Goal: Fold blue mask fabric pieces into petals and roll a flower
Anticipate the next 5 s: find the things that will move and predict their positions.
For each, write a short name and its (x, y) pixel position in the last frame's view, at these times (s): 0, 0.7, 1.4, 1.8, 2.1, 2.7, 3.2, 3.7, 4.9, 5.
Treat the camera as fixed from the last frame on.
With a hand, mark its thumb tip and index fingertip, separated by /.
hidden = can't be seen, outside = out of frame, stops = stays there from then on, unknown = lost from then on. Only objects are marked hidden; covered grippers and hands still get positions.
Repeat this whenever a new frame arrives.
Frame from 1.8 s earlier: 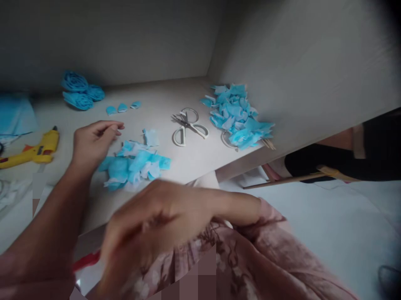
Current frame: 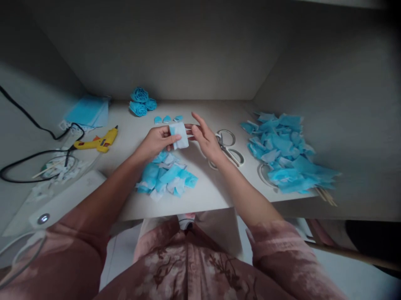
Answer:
blue and white mask fabric square: (179, 135) (185, 126) (177, 125) (180, 128) (178, 128) (186, 136) (182, 138) (183, 137) (181, 148) (181, 146)
left hand: (185, 138)/(178, 138) (176, 122)/(181, 134) (179, 130)/(173, 136) (179, 131)/(175, 135) (177, 127)/(175, 130) (174, 121)/(184, 132) (184, 136)/(181, 136) (184, 135)/(179, 136) (185, 145)/(181, 146) unknown
right hand: (192, 126)/(188, 113) (186, 129)/(191, 113) (185, 131)/(198, 107) (179, 139)/(188, 114) (188, 131)/(192, 111) (186, 132)/(190, 112) (185, 132)/(189, 112) (194, 124)/(191, 110) (182, 140)/(180, 123) (185, 135)/(183, 121)

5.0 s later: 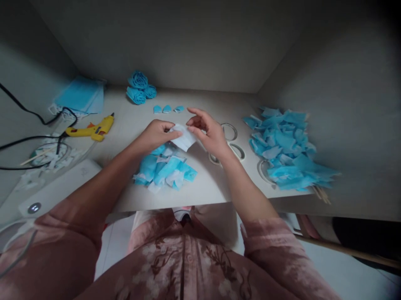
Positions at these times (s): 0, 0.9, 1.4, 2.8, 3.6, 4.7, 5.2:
blue and white mask fabric square: (183, 137) (180, 120) (181, 119) (183, 120) (179, 116) stops
right hand: (188, 126)/(185, 110) (187, 126)/(188, 126) (187, 125)/(189, 113) (191, 122)/(187, 108) (183, 132)/(176, 133) stops

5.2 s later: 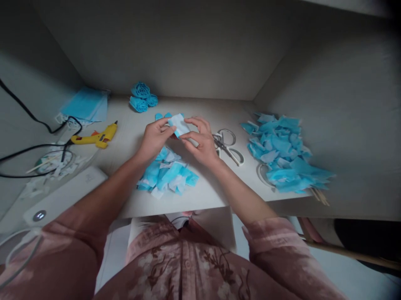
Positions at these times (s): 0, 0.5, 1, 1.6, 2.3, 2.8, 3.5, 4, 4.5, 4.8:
blue and white mask fabric square: (179, 125) (180, 125) (181, 126) (185, 126) (187, 130) (187, 142) (183, 141) stops
left hand: (179, 127)/(178, 125) (183, 131)/(180, 125) (183, 133)/(182, 124) (188, 134)/(183, 136) (185, 131)/(182, 138) (189, 136)/(182, 145) (186, 134)/(181, 140) (183, 134)/(182, 138) (184, 133)/(182, 138) (187, 133)/(182, 136)
right hand: (183, 138)/(179, 139) (184, 140)/(179, 140) (185, 134)/(185, 134) (186, 130)/(188, 117) (184, 133)/(185, 121) (189, 133)/(188, 133) (190, 136)/(185, 136) (185, 132)/(187, 140) stops

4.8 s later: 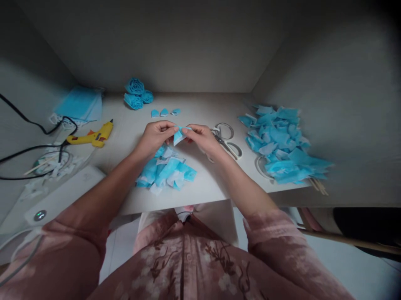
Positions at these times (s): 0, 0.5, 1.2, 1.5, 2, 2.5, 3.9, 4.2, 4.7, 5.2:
blue and white mask fabric square: (180, 135) (184, 128) (182, 131) (183, 133) (185, 138) (184, 137) (176, 123) (178, 125) (180, 126) (181, 128)
left hand: (182, 128)/(178, 132) (182, 129)/(178, 133) (186, 132)/(177, 138) (187, 134)/(179, 139) (188, 138)/(179, 141) (186, 139)/(178, 142) (178, 128)/(172, 133) (178, 129)/(174, 134) (181, 132)/(176, 136) (183, 134)/(178, 135)
right hand: (180, 128)/(184, 138) (183, 126)/(187, 132) (183, 125)/(185, 133) (184, 124)/(186, 132) (180, 128)/(182, 130) (193, 115)/(190, 119) (179, 134)/(178, 135) (178, 133)/(179, 120) (179, 132)/(179, 112) (177, 134)/(177, 113)

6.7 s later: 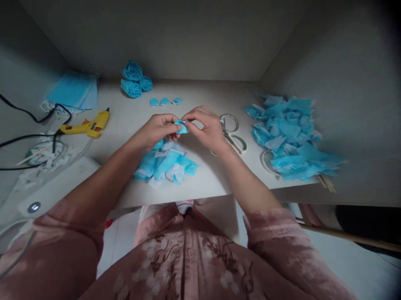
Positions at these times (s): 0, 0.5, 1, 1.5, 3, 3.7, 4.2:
blue and white mask fabric square: (181, 127) (181, 124) (181, 125) (179, 120) stops
left hand: (183, 129)/(179, 130) (184, 125)/(178, 127) (184, 124)/(177, 125) (183, 122)/(176, 123) (180, 120)/(176, 124) stops
right hand: (183, 121)/(181, 124) (187, 120)/(177, 121) (188, 120)/(177, 120) (183, 117)/(180, 102) (224, 89)/(222, 77) (222, 127)/(218, 125) (227, 118)/(223, 119)

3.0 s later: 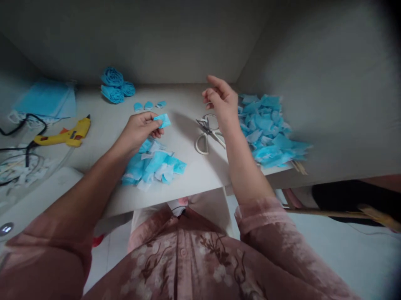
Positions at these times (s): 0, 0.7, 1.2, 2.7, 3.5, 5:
left hand: (164, 121)/(161, 125) (166, 119)/(161, 125) (163, 121)/(161, 124) (170, 128)/(165, 130) (168, 124)/(163, 127) (169, 124)/(165, 131)
right hand: (203, 90)/(200, 79) (206, 126)/(203, 125) (210, 117)/(206, 118) (173, 125)/(166, 115) (170, 122)/(169, 107) (205, 122)/(201, 122)

